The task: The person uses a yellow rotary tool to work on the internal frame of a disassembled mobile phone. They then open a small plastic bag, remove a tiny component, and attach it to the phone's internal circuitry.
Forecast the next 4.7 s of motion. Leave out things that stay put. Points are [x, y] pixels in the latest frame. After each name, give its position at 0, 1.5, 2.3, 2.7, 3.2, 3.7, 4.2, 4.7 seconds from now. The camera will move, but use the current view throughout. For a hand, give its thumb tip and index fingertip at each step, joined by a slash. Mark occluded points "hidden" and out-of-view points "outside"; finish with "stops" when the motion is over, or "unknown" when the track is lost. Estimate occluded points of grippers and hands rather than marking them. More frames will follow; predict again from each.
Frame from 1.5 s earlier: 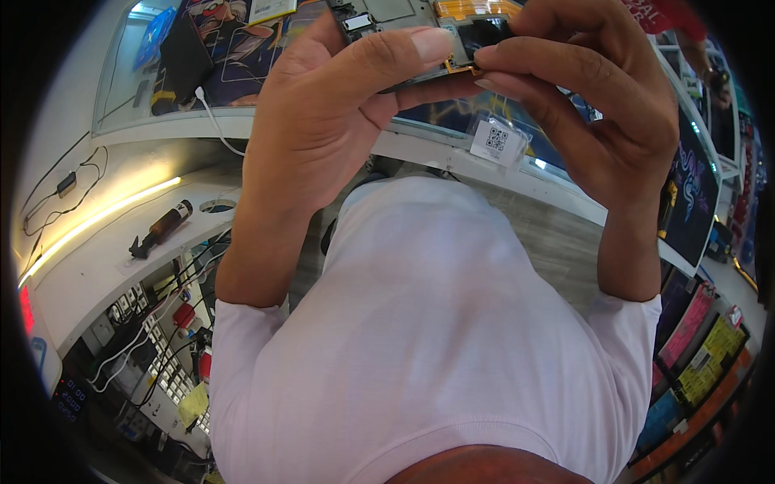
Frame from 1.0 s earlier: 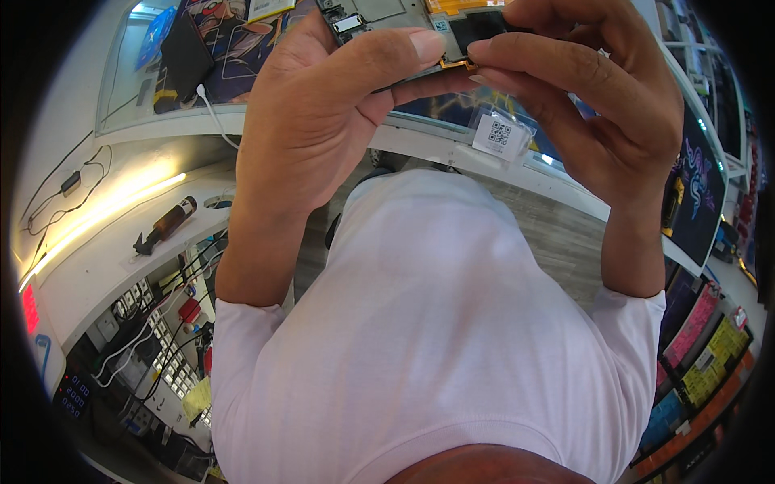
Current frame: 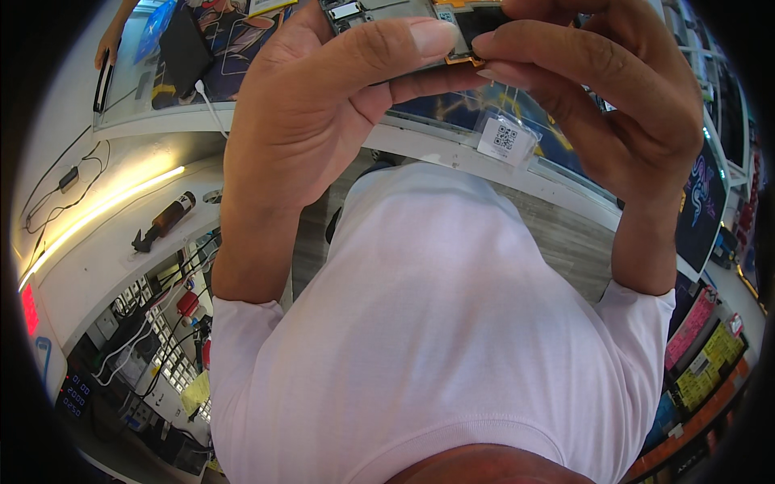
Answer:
phone internal frame with orange ribbon cables: [434, 11] [422, 13] [427, 8] [431, 7] [462, 30] [457, 34] [452, 27] [455, 14]
tiny orange flex cable component: [461, 60] [458, 64] [462, 56] [462, 60] [465, 54] [462, 54] [461, 53] [478, 56]
left hand: [376, 24]/outside [367, 26]/outside [391, 13]/outside [390, 15]/[445, 1] [371, 15]/[447, 22] [362, 12]/[444, 23] [338, 17]/[433, 15] [388, 12]/outside
right hand: [505, 66]/[507, 30] [491, 77]/[494, 50] [475, 53]/[490, 24] [492, 65]/[511, 32] [493, 62]/[506, 30] [493, 69]/[502, 35] [501, 68]/[504, 35] [511, 69]/[508, 35]

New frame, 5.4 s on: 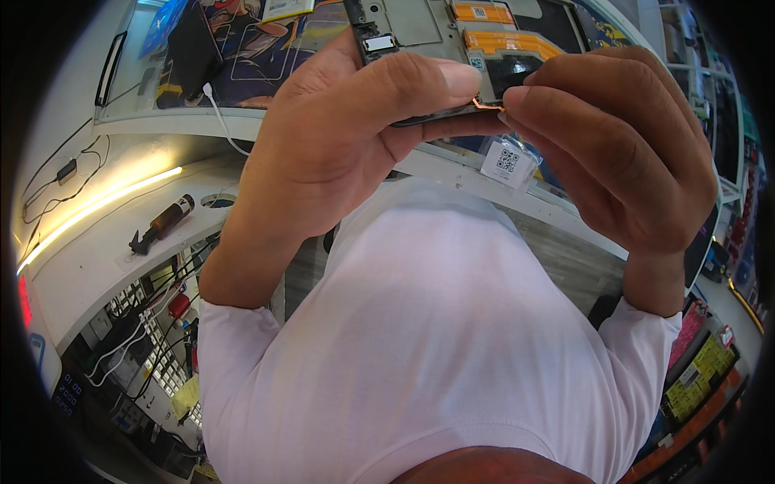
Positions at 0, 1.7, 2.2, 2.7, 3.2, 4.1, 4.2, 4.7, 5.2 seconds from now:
phone internal frame with orange ribbon cables: [472, 46] [468, 53] [476, 42] [480, 50] [479, 54] [476, 41] [478, 42] [409, 16] outside
tiny orange flex cable component: [487, 106] [465, 114] [483, 100] [482, 111] [480, 114] hidden hidden hidden hidden
left hand: [436, 57]/[489, 29] [400, 70]/[435, 11] [405, 75]/[431, 11] [412, 85]/[437, 25] [412, 79]/[425, 8] [434, 65]/[443, 10] [440, 63]/[452, 11] [342, 54]/[347, 6] [293, 41]/[293, 7]
right hand: [527, 136]/[517, 95] [507, 145]/[504, 113] [516, 137]/[518, 100] [515, 144]/[515, 114] [512, 145]/[513, 113] [546, 108]/[550, 59] [533, 108]/[532, 60] [665, 120]/[664, 109] [628, 156]/[630, 146]

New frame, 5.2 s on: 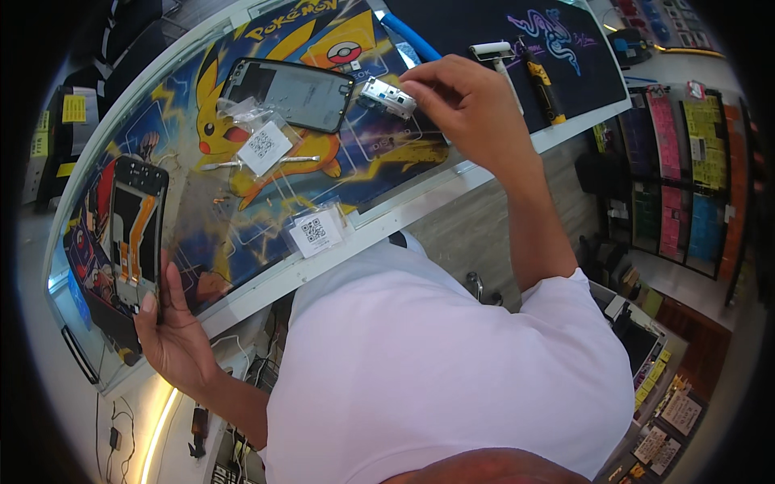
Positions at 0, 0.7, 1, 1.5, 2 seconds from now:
phone internal frame with orange ribbon cables: [136, 236] [107, 287] [112, 351] [132, 373] [145, 373]
left hand: [142, 301]/[125, 266] [126, 352]/[111, 308] [140, 398]/[122, 370] [157, 405]/[141, 384] [173, 403]/[156, 376]
right hand: [413, 94]/[410, 79] [283, 135]/[266, 126] [170, 224]/[164, 215] [186, 322]/[187, 310] [258, 362]/[253, 351]

